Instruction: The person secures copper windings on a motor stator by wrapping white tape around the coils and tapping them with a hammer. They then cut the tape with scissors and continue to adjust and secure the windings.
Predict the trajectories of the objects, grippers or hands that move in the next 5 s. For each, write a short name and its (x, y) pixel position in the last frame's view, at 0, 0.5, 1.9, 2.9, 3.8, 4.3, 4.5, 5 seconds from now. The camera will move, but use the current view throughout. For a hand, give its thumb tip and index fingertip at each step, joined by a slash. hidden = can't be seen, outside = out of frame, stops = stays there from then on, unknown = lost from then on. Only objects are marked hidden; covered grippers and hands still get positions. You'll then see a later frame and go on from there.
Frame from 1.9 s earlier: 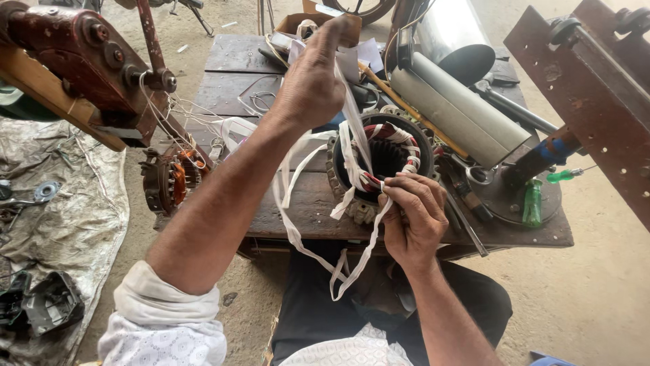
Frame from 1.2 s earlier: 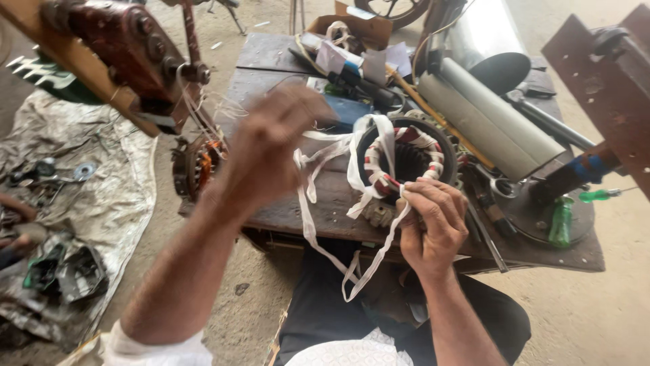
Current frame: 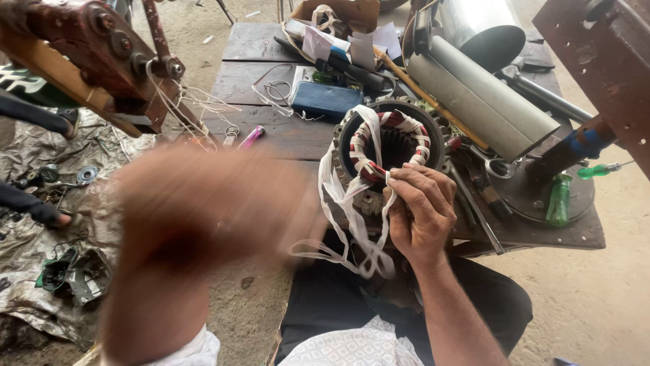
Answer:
long white cloth tape: (347, 203) (340, 195) (322, 171) (337, 197) (348, 198) (348, 198) (348, 190) (322, 184)
left hand: (270, 163)/(283, 125) (346, 103)/(351, 103) unknown

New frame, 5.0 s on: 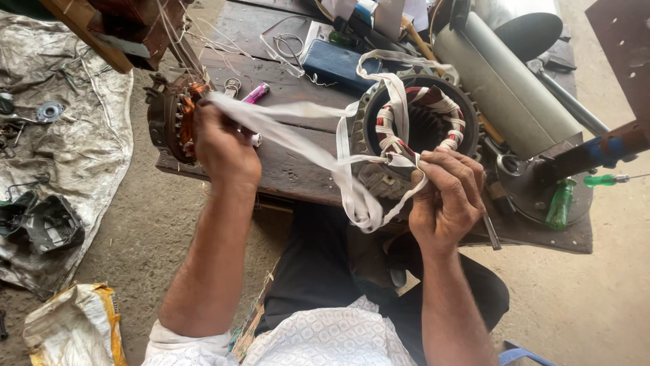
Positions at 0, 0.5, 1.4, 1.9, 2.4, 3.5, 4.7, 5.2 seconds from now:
long white cloth tape: (343, 163) (353, 182) (361, 176) (360, 175) (357, 162) (350, 165) (356, 143) (353, 178)
left hand: (235, 111)/(244, 109) (394, 125)/(396, 116) (414, 129)/(415, 114) (405, 116)/(413, 92) (391, 75)/(387, 78) (349, 192)/(346, 196) (406, 49)/(409, 36) (409, 125)/(406, 118)
right hand: (413, 170)/(420, 167) (415, 169)/(422, 165) (418, 167)/(423, 164) (419, 163)/(426, 158) (419, 164)/(427, 160) (418, 163)/(422, 160) (423, 160)/(428, 156) (419, 146)/(419, 139)

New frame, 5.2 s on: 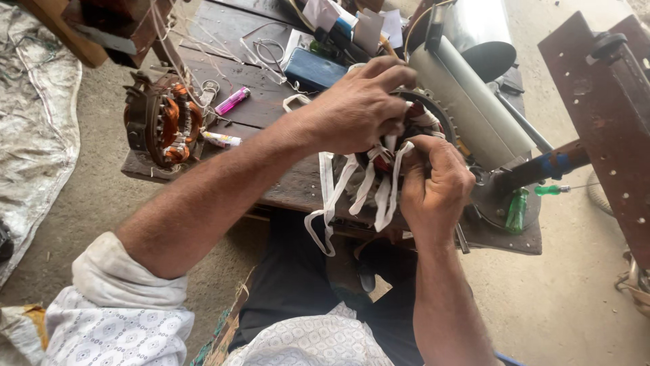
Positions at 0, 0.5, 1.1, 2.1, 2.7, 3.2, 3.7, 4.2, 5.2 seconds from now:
long white cloth tape: (345, 178) (322, 164) (324, 155) (334, 126) (325, 116) (326, 108) (333, 100) (317, 108) (319, 105)
red-tipped metal hammer: (461, 236) (461, 236) (461, 236) (446, 195) (460, 180) (534, 144) (479, 214) (441, 211) (487, 259)
left hand: (400, 127)/(396, 120) (438, 2)/(453, 3) (304, 178)/(297, 169) (309, 166)/(323, 186) (335, 176)/(346, 198) (327, 174)/(340, 201) (317, 163)/(329, 194) (310, 162)/(322, 194) (311, 163)/(319, 198)
right hand: (412, 148)/(412, 142) (381, 161)/(382, 151) (350, 198)/(403, 148) (442, 196)/(450, 193) (485, 216)/(480, 205) (494, 195)/(486, 186) (488, 232)/(488, 219) (478, 228)/(477, 202) (490, 228)/(489, 210)

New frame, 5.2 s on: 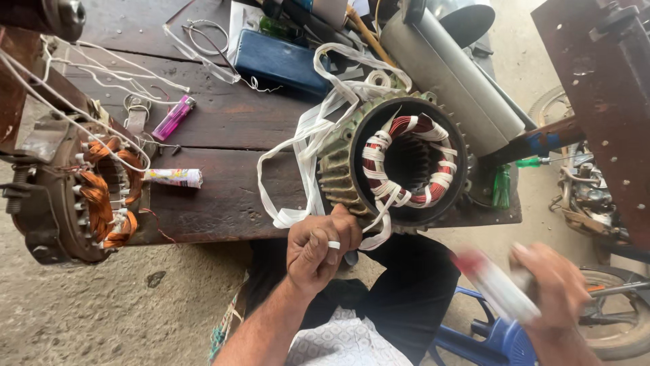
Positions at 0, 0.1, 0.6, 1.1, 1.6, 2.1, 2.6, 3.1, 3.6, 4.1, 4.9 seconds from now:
long white cloth tape: (307, 147) (306, 151) (325, 136) (341, 118) (328, 128) (330, 126) (330, 133) (331, 138) (346, 161) (342, 185) (362, 163)
red-tipped metal hammer: (505, 285) (469, 226) (560, 127) (444, 223) (441, 264) (465, 249) (459, 129) (472, 90) (510, 132) (481, 96) (472, 117)
finned motor stator with red copper windings: (398, 163) (398, 163) (398, 163) (398, 163) (398, 163) (398, 163) (398, 163) (398, 163) (416, 166) (404, 160) (402, 163)
left hand: (315, 237)/(327, 263) (315, 238)/(327, 262) (322, 233)/(328, 259) (327, 227)/(330, 256) (331, 228)/(331, 256) (328, 228)/(329, 257) (330, 231)/(331, 258) (328, 236)/(330, 260) (343, 244)/(343, 264) (385, 263)/(385, 276) (462, 312)/(439, 326)
right hand: (508, 255)/(505, 235) (507, 248)/(505, 232) (542, 208)/(522, 228) (506, 262)/(498, 273) (499, 278)/(505, 267) (488, 275)/(509, 268) (515, 175)/(511, 149) (522, 148)/(510, 134) (460, 192)/(483, 160) (465, 148)/(460, 147) (472, 172)/(467, 150)

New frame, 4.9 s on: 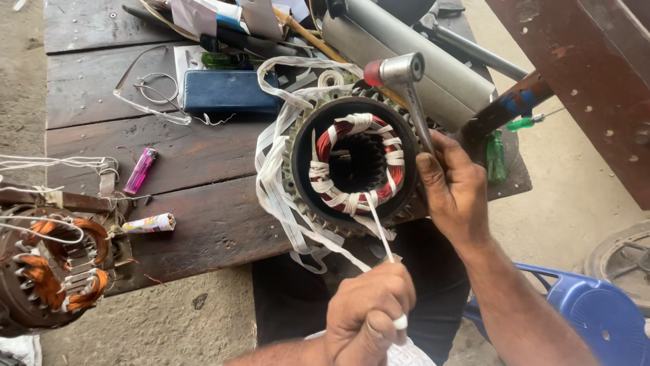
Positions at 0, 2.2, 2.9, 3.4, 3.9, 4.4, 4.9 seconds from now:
long white cloth tape: (276, 183) hidden (291, 146) (286, 147) (290, 161) stops
red-tipped metal hammer: (411, 100) hidden (511, 241) (574, 180) (447, 141) (411, 52) (399, 90)
finned motor stator with red copper windings: (353, 163) (369, 151) stops
right hand: (421, 158)/(421, 134) (599, 261)/(605, 257) (585, 244)/(595, 245) (573, 225)/(586, 226) (498, 183)/(505, 168) (481, 118)/(479, 97) (495, 128)/(486, 109)

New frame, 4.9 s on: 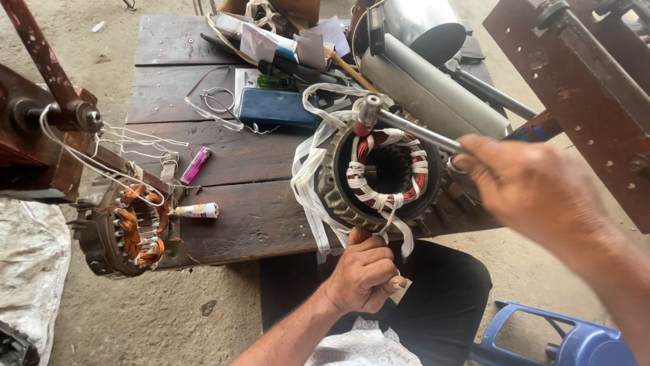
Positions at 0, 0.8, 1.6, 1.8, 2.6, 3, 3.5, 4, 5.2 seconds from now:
long white cloth tape: (307, 178) (307, 198) (339, 241) (358, 263) (354, 273) (347, 237) (344, 243) (392, 285) (378, 266)
red-tipped metal hammer: (401, 124) (435, 180) (448, 211) stops
left hand: (408, 279)/(382, 284) (404, 292)/(383, 293) (404, 359)/(372, 339) (370, 259)/(361, 244) (423, 221)/(434, 219) (435, 171)/(435, 178) (435, 174)/(429, 179) (397, 250)/(391, 239) (382, 266)/(380, 260)
right hand: (477, 160)/(472, 145) (441, 192)/(448, 183) (393, 268)/(387, 263) (407, 291)/(402, 284) (333, 347)/(351, 334) (311, 289)/(328, 290) (314, 285)/(331, 286) outside (403, 259)/(401, 254)

